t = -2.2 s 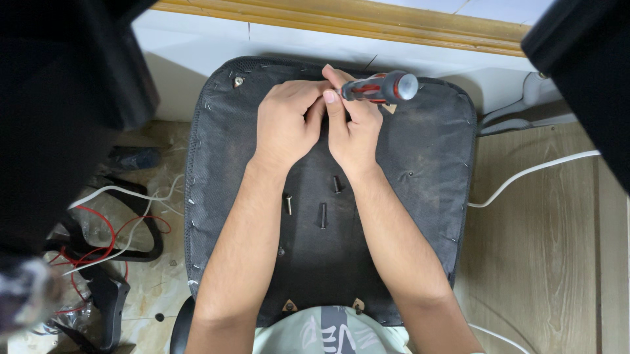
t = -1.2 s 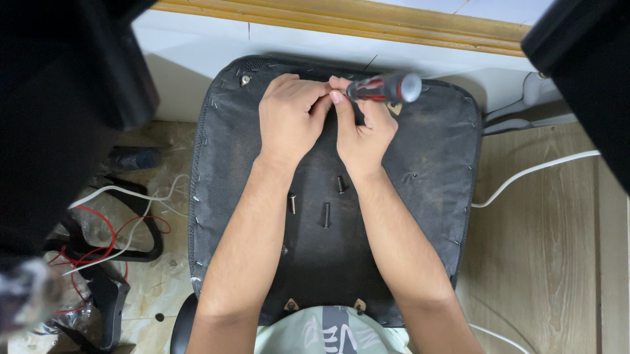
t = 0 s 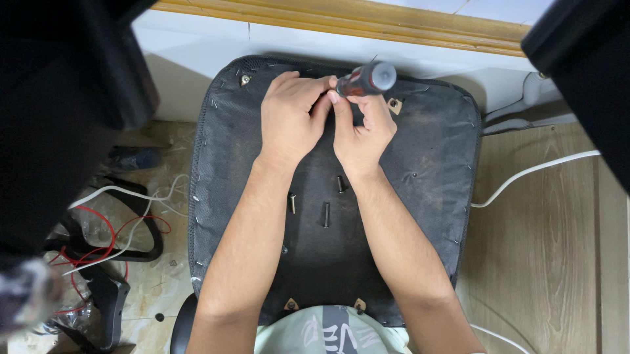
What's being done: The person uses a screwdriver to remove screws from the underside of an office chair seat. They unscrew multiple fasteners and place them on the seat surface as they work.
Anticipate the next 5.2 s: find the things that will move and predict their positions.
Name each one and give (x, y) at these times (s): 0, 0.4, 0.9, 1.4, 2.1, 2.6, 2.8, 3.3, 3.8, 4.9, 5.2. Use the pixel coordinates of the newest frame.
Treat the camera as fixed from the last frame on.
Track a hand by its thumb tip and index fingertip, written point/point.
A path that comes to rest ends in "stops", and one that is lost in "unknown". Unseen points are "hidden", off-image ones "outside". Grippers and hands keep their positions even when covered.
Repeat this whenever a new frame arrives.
red and black screwdriver: (358, 83) (354, 91) (358, 73) (315, 89) (353, 73) (362, 84) (367, 83) (370, 78) (374, 75) (371, 89) (368, 84)
left hand: (333, 90)/(332, 82) (330, 90)/(326, 87) (331, 92)/(327, 86) (321, 94)/(315, 89) (328, 89)/(335, 79) (334, 92)/(334, 85) (333, 92)/(334, 84) (331, 89)/(325, 93) (332, 91)/(333, 87) (330, 95)/(330, 81) (329, 91)/(329, 86)
right hand: (334, 92)/(342, 90) (325, 93)/(338, 88) (334, 90)/(334, 79) (321, 94)/(336, 90) (335, 91)/(341, 85) (335, 91)/(339, 84) (337, 90)/(337, 80) (330, 90)/(336, 80) (335, 88)/(338, 73) (333, 89)/(336, 81) (332, 89)/(338, 75)

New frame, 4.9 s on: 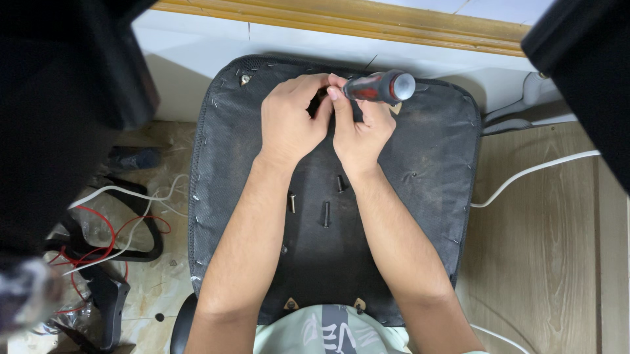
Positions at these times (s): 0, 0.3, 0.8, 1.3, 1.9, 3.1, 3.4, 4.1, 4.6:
red and black screwdriver: (371, 88) (368, 83) (365, 84) (368, 116) (372, 122) (391, 109) (393, 108) (398, 111) (398, 111)
left hand: (330, 94)/(330, 81) (329, 91)/(329, 86) (328, 94)/(332, 84) (323, 95)/(328, 78) (320, 94)/(327, 69) stops
right hand: (333, 89)/(335, 81) (332, 89)/(338, 75) (335, 91)/(336, 82) (322, 98)/(340, 92) (326, 97)/(342, 91) (343, 88)/(358, 86) (344, 89)/(356, 87) (347, 90)/(363, 88) (347, 89)/(363, 88)

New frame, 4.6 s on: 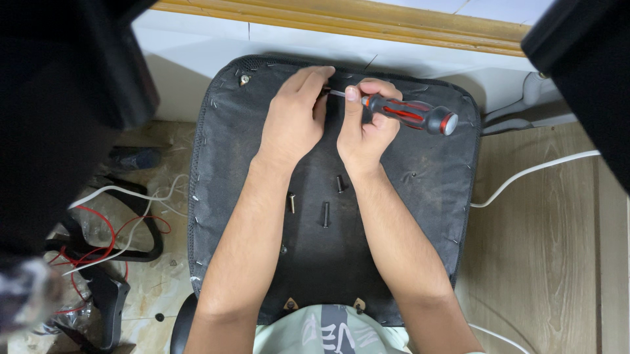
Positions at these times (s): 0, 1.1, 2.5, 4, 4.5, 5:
red and black screwdriver: (400, 111) (400, 111) (368, 105) (361, 93) (352, 83) (354, 85)
right hand: (349, 89)/(364, 87) (350, 89)/(365, 88) (328, 88)/(337, 85) (323, 85)/(343, 72) (316, 86)/(340, 60) (318, 86)/(340, 85)

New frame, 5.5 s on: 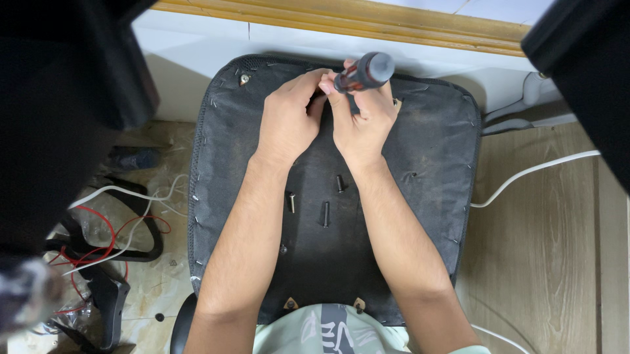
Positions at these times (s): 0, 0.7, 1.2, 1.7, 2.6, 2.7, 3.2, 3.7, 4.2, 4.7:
red and black screwdriver: (356, 76) (339, 66) (333, 65) (339, 66) (344, 58) (347, 60) (356, 55) (342, 55) (339, 62) (351, 54)
left hand: (324, 93)/(328, 73) (329, 91)/(330, 87) (327, 86)/(320, 90) (325, 86)/(319, 93) (326, 87)/(320, 91) (328, 90)/(322, 89) (333, 89)/(327, 92) (327, 89)/(321, 93) (332, 90)/(326, 89) (333, 100)/(334, 92)
right hand: (321, 83)/(331, 75) (324, 83)/(332, 83) (321, 85)/(328, 82) (324, 85)/(325, 78) (325, 83)/(333, 78) (327, 82)/(333, 80) (332, 80)/(334, 74) (330, 82)/(328, 72) (337, 82)/(331, 73) (343, 84)/(336, 72)

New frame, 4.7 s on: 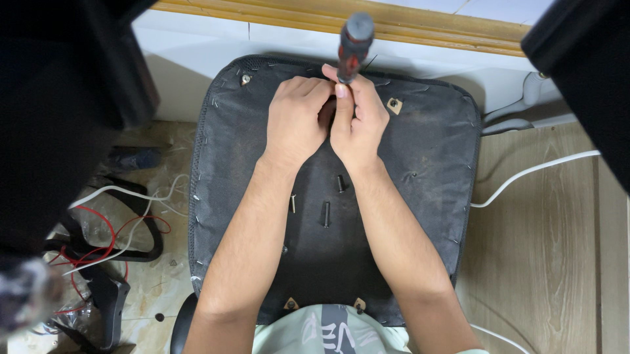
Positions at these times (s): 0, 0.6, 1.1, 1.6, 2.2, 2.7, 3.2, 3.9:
red and black screwdriver: (351, 54) (448, 68) (484, 112) (480, 108) (471, 109) (448, 86) (453, 79) (450, 81)
left hand: (332, 99)/(334, 92) (322, 100)/(334, 91) (325, 103)/(334, 95) (379, 124)/(381, 107) (392, 111)/(399, 88) (400, 104)/(406, 98) (400, 98)/(396, 105) (412, 102)/(409, 96)
right hand: (343, 84)/(336, 72) (379, 90)/(389, 77) (442, 97)/(456, 93) (432, 97)/(443, 95) (423, 99)/(437, 89) (408, 93)/(419, 95) (408, 101)/(438, 80) (443, 96)/(437, 79)

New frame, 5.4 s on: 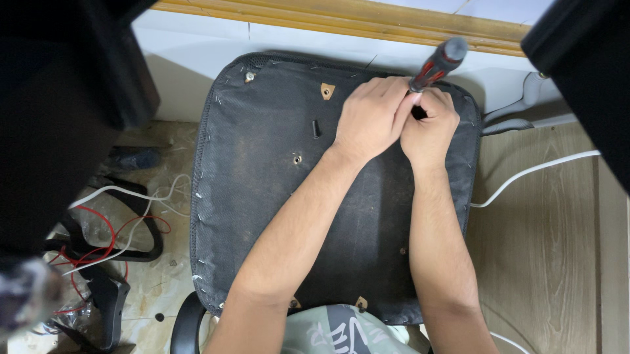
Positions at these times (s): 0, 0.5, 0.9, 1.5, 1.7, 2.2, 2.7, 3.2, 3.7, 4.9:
red and black screwdriver: (433, 69) (441, 86) (448, 86) (443, 95) (440, 95) (463, 80) (450, 84) (466, 81) (461, 78) (460, 75)
left hand: (415, 96)/(406, 94) (418, 98)/(409, 94) (418, 101)/(414, 94) (415, 102)/(412, 93) (415, 101)/(408, 96) (417, 99)/(417, 91) (418, 97)/(412, 94) (416, 100)/(423, 88) (418, 99)/(417, 93) (419, 97)/(419, 87)
right hand: (405, 96)/(408, 96) (404, 99)/(411, 97) (405, 100)/(410, 101) (403, 101)/(409, 109) (406, 101)/(411, 109) (407, 100)/(409, 99) (407, 97)/(415, 89) (411, 100)/(411, 100) stops

